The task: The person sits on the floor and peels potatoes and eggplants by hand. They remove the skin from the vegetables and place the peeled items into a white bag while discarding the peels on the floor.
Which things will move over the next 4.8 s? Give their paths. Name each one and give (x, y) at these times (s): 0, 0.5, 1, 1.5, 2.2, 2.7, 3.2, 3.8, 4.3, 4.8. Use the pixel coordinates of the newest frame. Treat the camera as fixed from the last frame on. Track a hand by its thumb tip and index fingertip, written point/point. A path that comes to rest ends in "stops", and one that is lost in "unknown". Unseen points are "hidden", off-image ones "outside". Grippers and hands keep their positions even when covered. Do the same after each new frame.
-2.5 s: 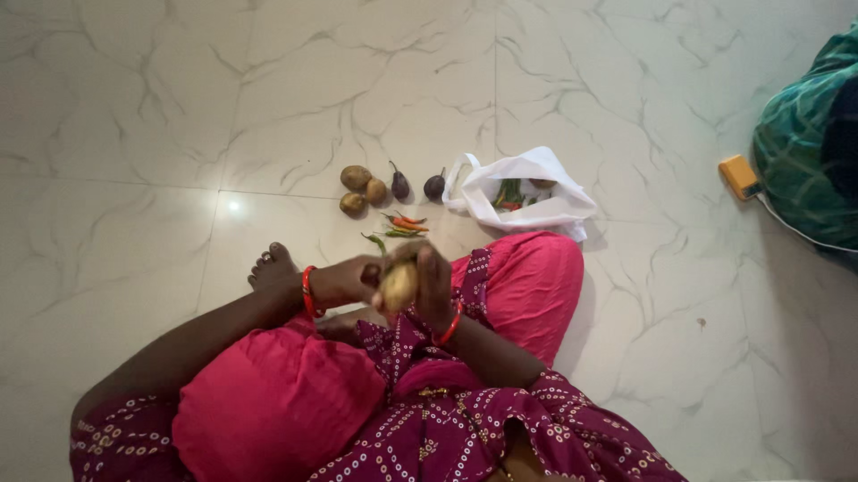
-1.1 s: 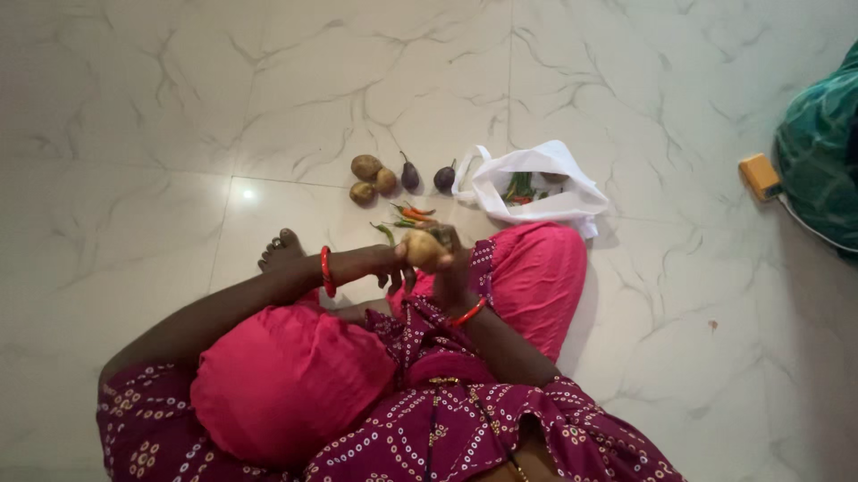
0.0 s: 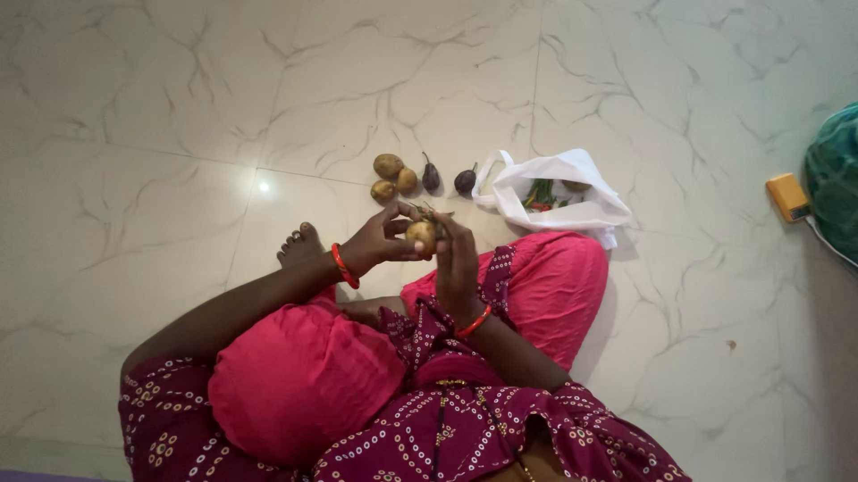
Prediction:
large potato: (421, 237) (408, 250) (409, 237) (425, 235) (409, 206) (408, 242) (407, 246) (417, 256) (429, 261) (420, 243)
small green scrubbing cloth: (432, 218) (412, 259) (430, 230) (433, 212) (400, 220) (422, 233) (416, 241) (429, 243) (439, 245) (427, 230)
left hand: (416, 247)/(416, 221) (411, 250)/(416, 208) (388, 210)/(428, 203) (399, 230)/(432, 200) (396, 230)/(409, 195) (394, 235)/(415, 204) (420, 262)/(432, 239) (409, 234)/(426, 270) (416, 264)/(431, 265) (418, 263)/(434, 244)
right hand: (442, 237)/(438, 213) (398, 262)/(400, 241) (400, 265)/(419, 217) (456, 236)/(438, 208) (391, 258)/(381, 240) (409, 257)/(415, 217) (398, 261)/(413, 227) (410, 271)/(422, 230) (461, 254)/(431, 241) (430, 257)/(425, 241)

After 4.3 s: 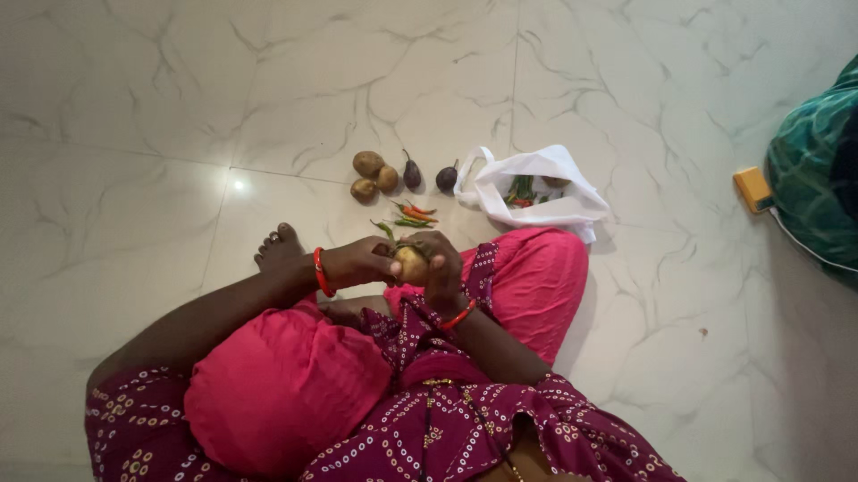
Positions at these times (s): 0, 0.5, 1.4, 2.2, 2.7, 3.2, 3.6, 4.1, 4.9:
large potato: (410, 264) (400, 247) (410, 254) (395, 229) (396, 249) (402, 247) (406, 246) (404, 254) (367, 207)
small green scrubbing cloth: (420, 248) (408, 233) (428, 235) (418, 223) (397, 213) (395, 250) (423, 232) (409, 230) (372, 248)
left hand: (398, 268)/(413, 268) (400, 266)/(415, 247) (388, 244)/(415, 236) (389, 231)/(406, 223) (393, 253)/(409, 227) (394, 252)/(397, 221) (390, 223)/(420, 219) (403, 266)/(414, 216) (345, 194)/(379, 203)
right hand: (442, 256)/(411, 244) (411, 260)/(405, 245) (445, 236)/(416, 235) (419, 229)/(422, 209) (382, 266)/(393, 231) (377, 263)/(394, 237) (396, 260)/(414, 222) (428, 225)/(396, 245) (375, 249)/(370, 229)

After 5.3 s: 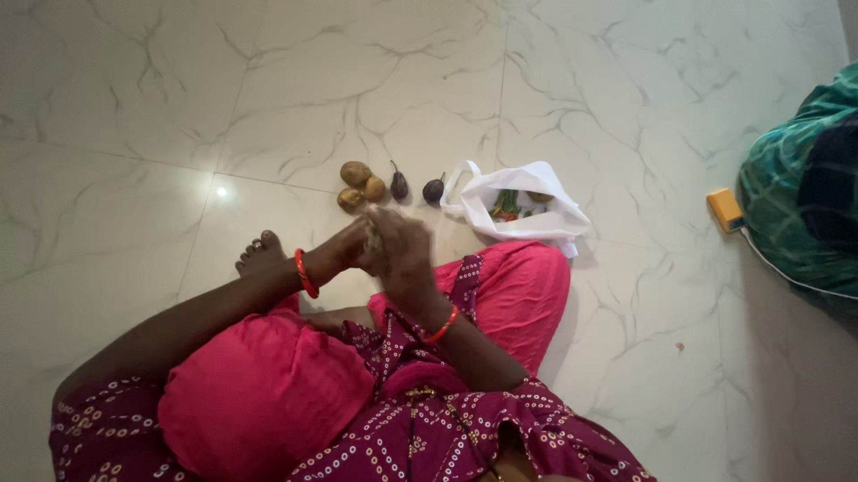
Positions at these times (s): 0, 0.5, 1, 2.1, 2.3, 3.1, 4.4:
large potato: (364, 232) (376, 260) (406, 255) (394, 232) (387, 224) (377, 254) (387, 251)
small green scrubbing cloth: (375, 240) (386, 246) (405, 232) (407, 215) (403, 214) (368, 239) (395, 226)
left hand: (370, 227)/(392, 216) (364, 239)/(393, 257) (385, 253)/(386, 223) (399, 259)/(397, 206) (391, 246)/(388, 201) (386, 274)/(394, 216) (389, 281)/(404, 247)
right hand: (362, 252)/(374, 213) (357, 280)/(373, 232) (442, 230)/(401, 226) (420, 220)/(407, 220) (412, 220)/(399, 208) (379, 259)/(370, 253) (411, 227)/(397, 220)

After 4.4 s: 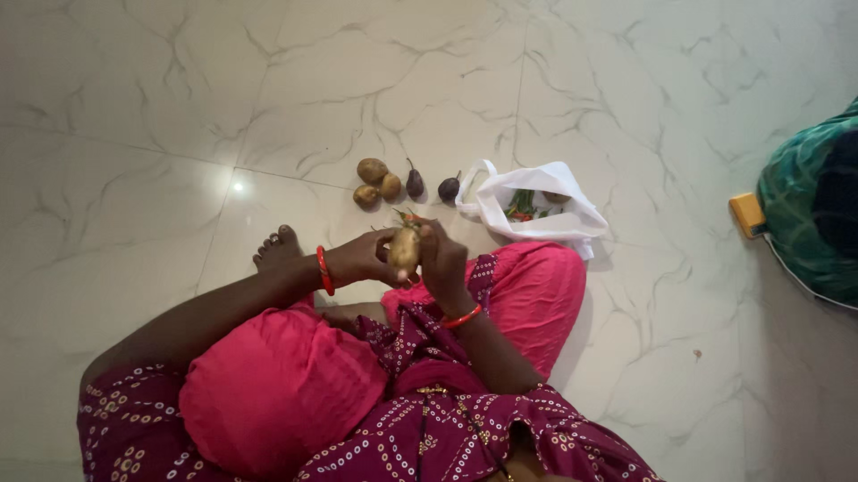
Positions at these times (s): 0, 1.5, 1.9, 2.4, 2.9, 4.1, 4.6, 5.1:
large potato: (404, 249) (416, 257) (414, 265) (398, 254) (399, 252) hidden hidden (410, 274)
small green scrubbing cloth: (412, 225) (422, 238) (417, 236) (404, 231) (413, 261) hidden (401, 274) (426, 275)
left hand: (405, 279)/(420, 245) (400, 249)/(412, 274) (403, 285)/(417, 267) (400, 259)/(415, 242) (396, 250)/(411, 258) (400, 279)/(405, 276) (401, 263)/(414, 248) (348, 262)/(319, 258)
right hand: (428, 226)/(414, 219) (440, 249)/(421, 235) (429, 231)/(426, 230) (397, 276)/(395, 232) (385, 271)/(409, 231) (403, 267)/(389, 260) (381, 282)/(397, 251) (394, 285)/(408, 252)

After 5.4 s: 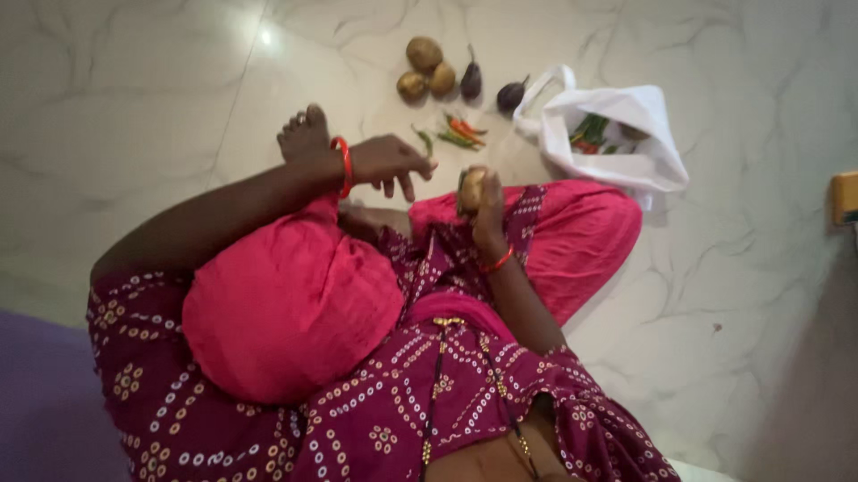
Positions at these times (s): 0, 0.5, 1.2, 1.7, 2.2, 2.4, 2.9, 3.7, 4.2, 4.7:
large potato: (472, 189) (412, 80) (410, 59) stops
small potato: (631, 133) (631, 133) (631, 133) hidden hidden hidden (578, 134) (444, 142) (442, 157) (452, 168)
small green scrubbing cloth: (463, 195) (441, 83) (459, 87) hidden hidden hidden (597, 132) (501, 147) (450, 166) (462, 163)
left hand: (433, 163)/(426, 179) (394, 56)/(409, 75) (382, 62)/(394, 83) (407, 84)/(412, 106) (414, 107)/(417, 130) (420, 116)/(422, 138) (433, 137)/(435, 153) (444, 141)/(450, 121) (438, 166)/(450, 102) (439, 148)/(456, 114)
right hand: (492, 174)/(475, 169) (423, 96)/(434, 68) (452, 90)/(459, 70) (601, 141)/(611, 147) (611, 144)/(623, 149) (613, 145)/(626, 147) (563, 142)/(581, 126) (525, 137)/(524, 116) (425, 168)/(447, 131) (426, 175)/(452, 131)

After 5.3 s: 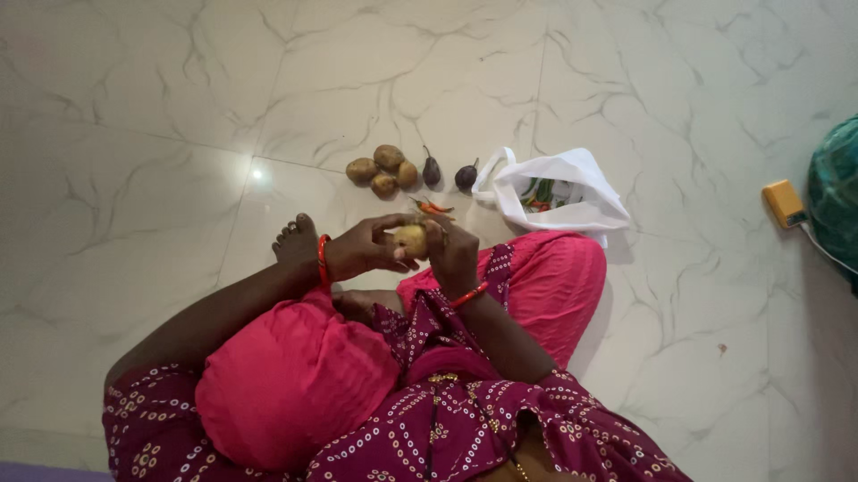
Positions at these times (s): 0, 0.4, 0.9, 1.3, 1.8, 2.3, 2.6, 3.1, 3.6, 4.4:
small potato: (410, 241) (402, 233) (401, 264) (417, 244) (409, 244) (405, 250) (416, 254) (405, 255) (401, 246) (411, 257)
small green scrubbing cloth: (428, 228) (403, 213) (409, 219) (414, 225) (420, 232) hidden hidden hidden hidden (415, 240)
left hand: (402, 251)/(422, 223) (401, 250)/(414, 217) (398, 264)/(408, 251) (404, 233)/(430, 264) (398, 245)/(422, 247) (405, 253)/(418, 249) (404, 248)/(417, 268) (399, 257)/(417, 263) (396, 241)/(409, 246) (399, 250)/(411, 273)
right hand: (433, 221)/(420, 217) (409, 232)/(406, 209) (384, 266)/(388, 244) (415, 234)/(411, 226) (419, 224)/(413, 221) (396, 256)/(404, 227) (396, 259)/(401, 236) (420, 233)/(415, 241) (391, 255)/(398, 221) (416, 241)/(409, 241)

